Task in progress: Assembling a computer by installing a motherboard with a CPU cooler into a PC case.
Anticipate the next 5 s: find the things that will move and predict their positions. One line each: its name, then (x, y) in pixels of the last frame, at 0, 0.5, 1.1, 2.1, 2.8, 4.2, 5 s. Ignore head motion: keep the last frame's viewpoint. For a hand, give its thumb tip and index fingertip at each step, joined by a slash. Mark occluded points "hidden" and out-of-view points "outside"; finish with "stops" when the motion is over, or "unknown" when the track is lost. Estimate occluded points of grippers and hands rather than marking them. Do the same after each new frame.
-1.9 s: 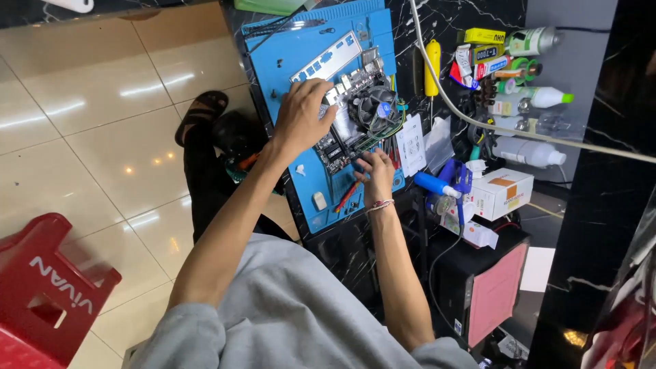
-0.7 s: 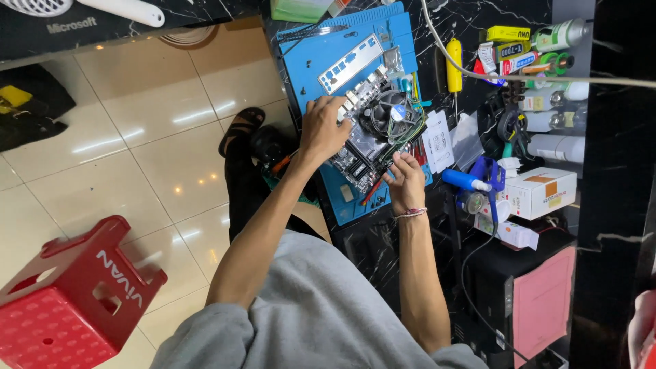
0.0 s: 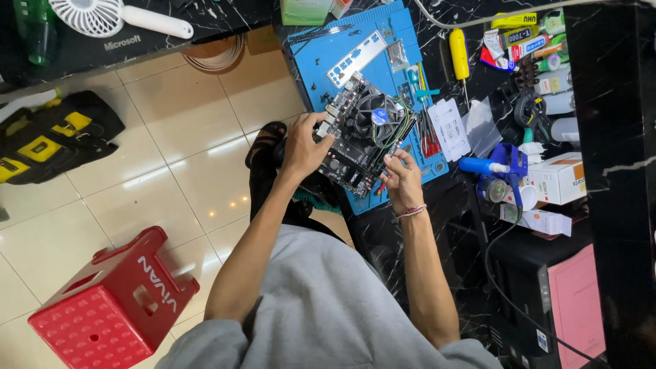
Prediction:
motherboard with Intel CPU cooler: (362, 135) (361, 138) (332, 155) outside outside outside outside
left hand: (331, 139)/(327, 117) (331, 144)/(324, 121) (298, 164)/(286, 137) outside outside outside outside
right hand: (384, 156)/(394, 152) (383, 157)/(392, 152) (361, 173)/(370, 162) outside outside outside outside

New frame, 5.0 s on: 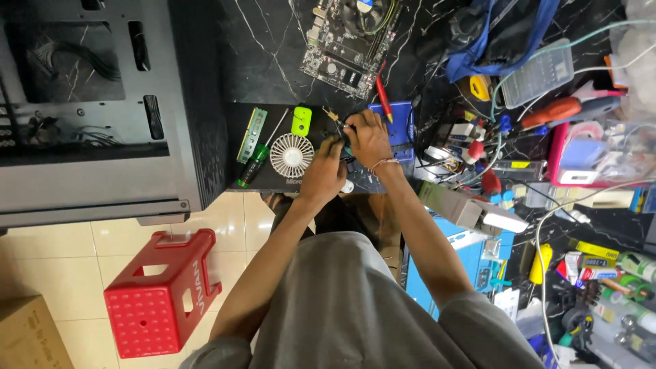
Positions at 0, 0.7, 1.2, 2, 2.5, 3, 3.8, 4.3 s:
precision screwdriver with brass standoffs at its tip: (340, 129) (346, 161) (259, 269) (199, 365) (203, 367) outside outside outside
left hand: (342, 163)/(343, 144) (322, 146)/(318, 121) (222, 264)/(213, 254) outside outside outside outside outside
right hand: (344, 129)/(350, 123) (353, 167)/(361, 152) (275, 257)/(290, 242) (241, 324)/(254, 299) (247, 325)/(260, 300) (243, 336)/(260, 312) outside/(166, 357) (9, 318)/(21, 288)

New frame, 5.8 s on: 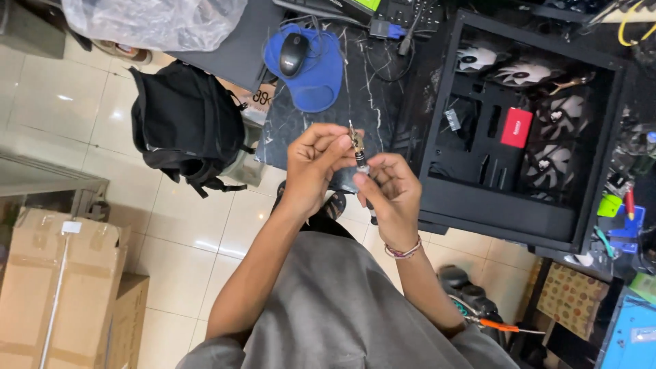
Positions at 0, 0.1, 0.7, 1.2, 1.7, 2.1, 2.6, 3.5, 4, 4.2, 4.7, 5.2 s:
precision screwdriver with brass standoffs at its tip: (362, 166) (356, 163) (341, 118) (342, 135) (338, 140) (341, 135) (341, 135) (341, 135) (341, 135) (341, 135) hidden hidden
left hand: (347, 138)/(346, 130) (339, 134)/(340, 128) (315, 92)/(322, 91) (331, 122)/(337, 119) (328, 117)/(333, 125) (337, 97)/(344, 101) (341, 30)/(351, 29) (441, 111)/(455, 101) (567, 196)/(584, 189) (591, 186)/(584, 193) outside (617, 134)/(599, 131)
right hand: (358, 176)/(369, 166) (351, 172)/(362, 162) (337, 119)/(342, 110) (340, 138)/(348, 129) (349, 127)/(346, 131) (357, 112)/(363, 106) (370, 46)/(373, 42) (482, 84)/(460, 99) (597, 188)/(599, 183) (606, 196)/(600, 199) outside (653, 173)/(651, 167)

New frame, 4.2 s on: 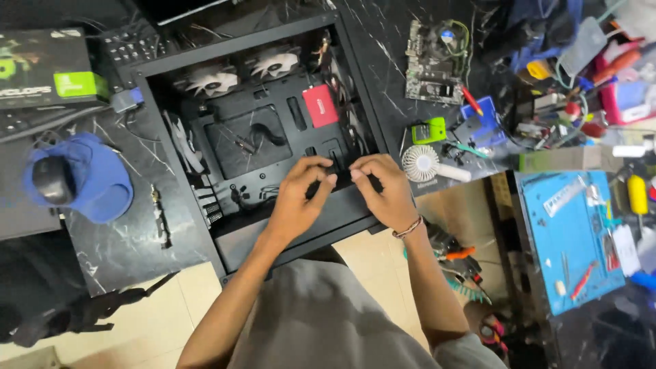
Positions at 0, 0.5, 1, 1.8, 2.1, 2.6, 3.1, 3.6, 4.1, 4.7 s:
motherboard with Intel CPU cooler: (437, 62) (437, 62) (438, 59) (486, 31) (558, 43) (652, 162) outside outside outside outside
left hand: (330, 174)/(331, 183) (444, 108)/(448, 96) (414, 52)/(403, 55) (457, 41)/(445, 21) (534, 38)/(516, 20) (600, 178)/(576, 145) outside/(629, 205) outside outside outside
right hand: (356, 170)/(353, 176) (463, 103)/(468, 90) (470, 65)/(468, 59) (513, 36)/(518, 31) (585, 63)/(578, 58) outside outside outside outside outside

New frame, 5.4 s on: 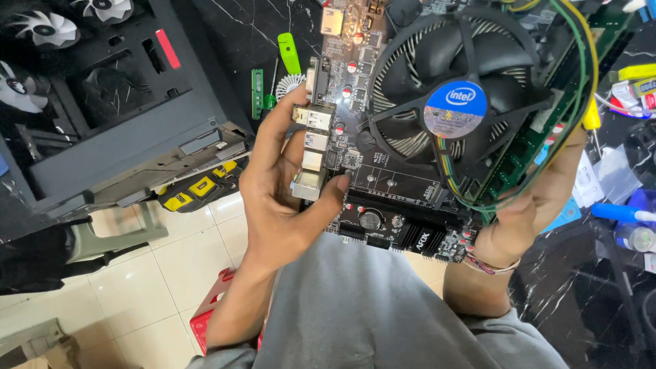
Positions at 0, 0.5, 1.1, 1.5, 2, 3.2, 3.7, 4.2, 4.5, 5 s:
motherboard with Intel CPU cooler: (428, 125) (423, 127) (434, 124) (447, 125) (475, 148) (344, 125) (339, 113) (415, 177) (424, 192) (424, 187)
left hand: (347, 176)/(304, 94) (347, 171)/(302, 100) (358, 166)/(321, 98) (395, 160)/(369, 93) (431, 170)/(428, 114) (309, 165)/(282, 115) (310, 130)/(294, 80) (399, 184)/(385, 148) (407, 198)/(393, 165) (405, 196)/(388, 164)
right hand: (516, 196)/(571, 98) (505, 185)/(530, 115) (506, 174)/(526, 117) (499, 162)/(519, 125) (503, 173)/(522, 155) (388, 135)/(403, 116) (370, 143)/(392, 130) (433, 201)/(447, 189) (443, 213)/(453, 200) (445, 205)/(456, 189)

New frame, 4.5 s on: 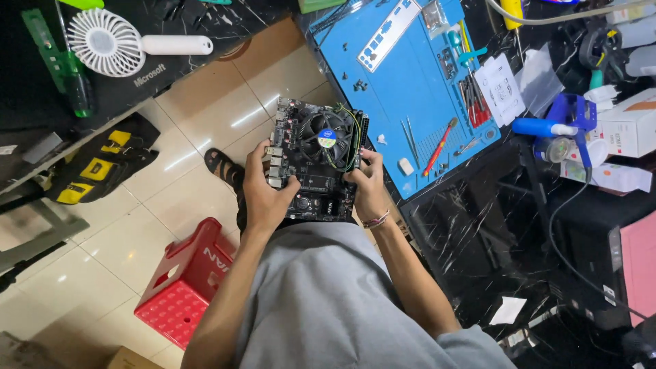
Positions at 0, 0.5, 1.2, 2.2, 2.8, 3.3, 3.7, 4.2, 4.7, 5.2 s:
motherboard with Intel CPU cooler: (316, 161) (311, 158) outside outside outside stops
left hand: (292, 177)/(265, 139) (286, 176)/(254, 140) outside outside outside outside outside outside outside outside
right hand: (348, 175)/(359, 156) (345, 170)/(356, 147) (88, 132)/(80, 104) outside outside outside outside outside outside outside

